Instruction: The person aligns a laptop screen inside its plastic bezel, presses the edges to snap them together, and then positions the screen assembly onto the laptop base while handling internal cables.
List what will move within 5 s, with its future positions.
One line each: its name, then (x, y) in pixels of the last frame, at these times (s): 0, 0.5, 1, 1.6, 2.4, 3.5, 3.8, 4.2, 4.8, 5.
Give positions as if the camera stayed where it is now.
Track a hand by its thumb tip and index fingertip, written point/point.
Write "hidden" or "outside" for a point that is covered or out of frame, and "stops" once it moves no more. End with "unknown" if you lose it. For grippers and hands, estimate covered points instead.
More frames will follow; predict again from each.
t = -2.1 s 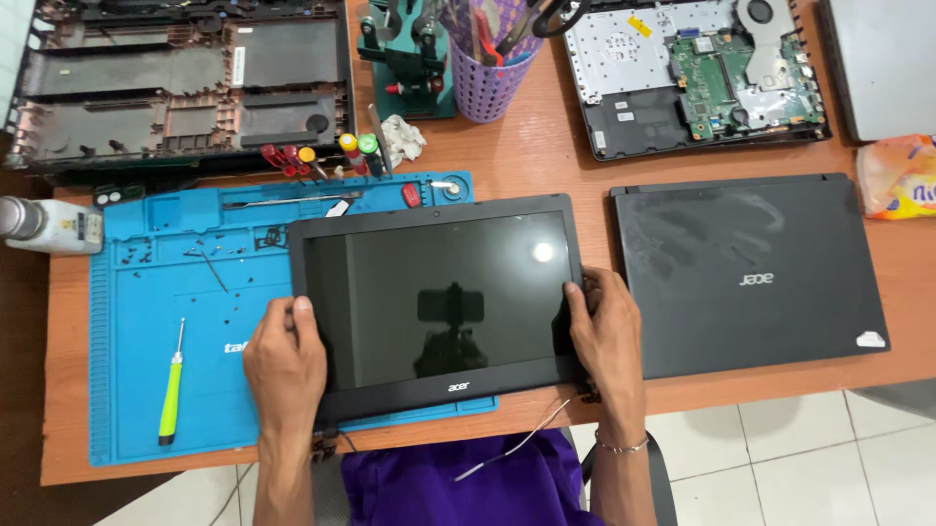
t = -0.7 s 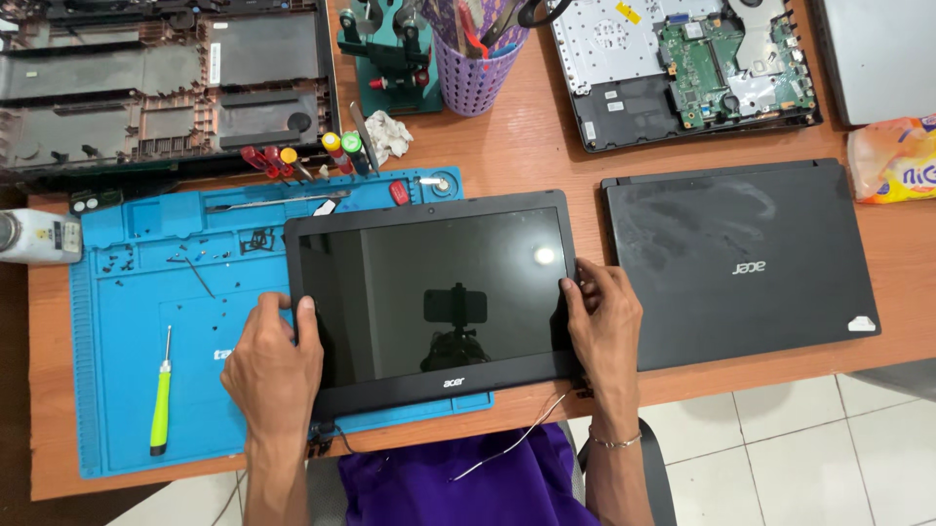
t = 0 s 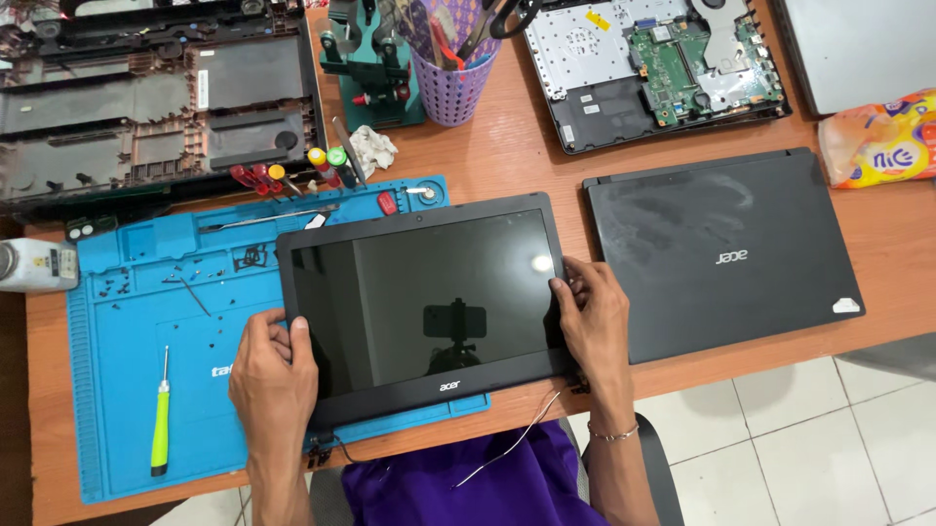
laptop base with exposed green motherboard: (652, 58) (652, 58) (652, 58) (652, 58) (609, 52) (613, 71) (615, 99) (604, 122) (615, 173) (611, 189)
left hand: (299, 323)/(282, 319) (313, 319)/(298, 298) (409, 286)/(404, 260) (514, 194)/(514, 189) (506, 126)/(481, 110) (504, 123)/(494, 121) (499, 140)/(491, 141) (481, 167)/(473, 165) (499, 248)/(486, 246) (493, 272)/(481, 271)
right hand: (553, 281)/(564, 260) (561, 282)/(568, 255) (612, 261)/(607, 237) (697, 159)/(688, 150) (742, 71)/(734, 68) (732, 80)/(735, 86) (753, 121)/(741, 117) (767, 164)/(736, 154) (765, 228)/(717, 200) (762, 240)/(715, 216)

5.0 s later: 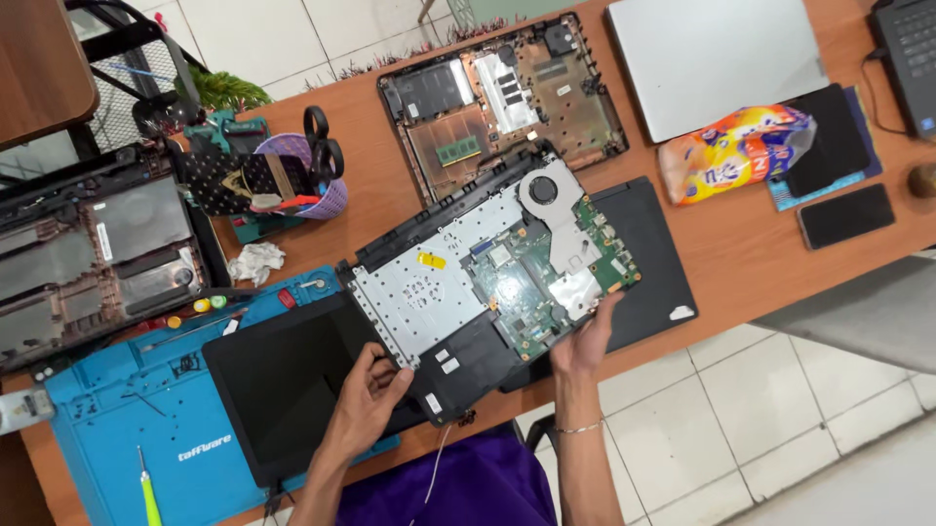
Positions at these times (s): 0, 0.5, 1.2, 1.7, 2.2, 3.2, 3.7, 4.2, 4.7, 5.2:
laptop base with exposed green motherboard: (490, 282) (443, 343) (401, 396) (399, 433) (352, 397) (362, 402) (345, 400) (343, 397) (346, 395) (358, 395)
left hand: (407, 371)/(401, 365) (303, 379)/(343, 362) (309, 466)/(330, 447) (237, 428)/(252, 402) (216, 464)/(221, 440) (239, 472)/(242, 450) (243, 464)/(241, 447) (257, 447)/(250, 434) (262, 444)/(256, 432) (258, 460)/(260, 444)
right hand: (619, 294)/(591, 264) (584, 267)/(542, 249) (469, 352)/(459, 324) (447, 358)/(434, 354) (497, 335)/(455, 330) (491, 322)/(455, 307) (467, 338)/(445, 317) (463, 368)/(459, 337) stops

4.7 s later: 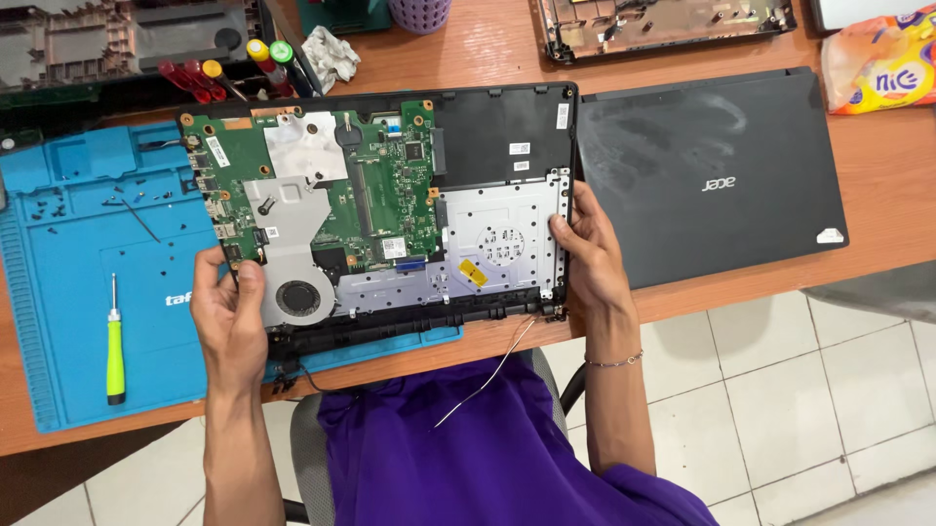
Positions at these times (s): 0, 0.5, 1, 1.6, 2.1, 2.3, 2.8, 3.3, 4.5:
laptop base with exposed green motherboard: (388, 216) (404, 218) (405, 220) (399, 230) (396, 240) stops
left hand: (253, 264)/(246, 252) (245, 272)/(250, 262) (247, 276)/(244, 274) (254, 280)/(237, 289) (260, 284)/(235, 291) (256, 297)/(232, 290) (275, 405)/(261, 377) (277, 394)/(267, 381) (283, 377)/(265, 395)
right hand: (550, 218)/(551, 186) (543, 218)/(542, 183) (540, 221)/(543, 187) (533, 222)/(545, 189) (528, 230)/(542, 197) (525, 233)/(541, 194) (303, 393)/(285, 352) (298, 390)/(285, 363) (296, 383)/(301, 373)

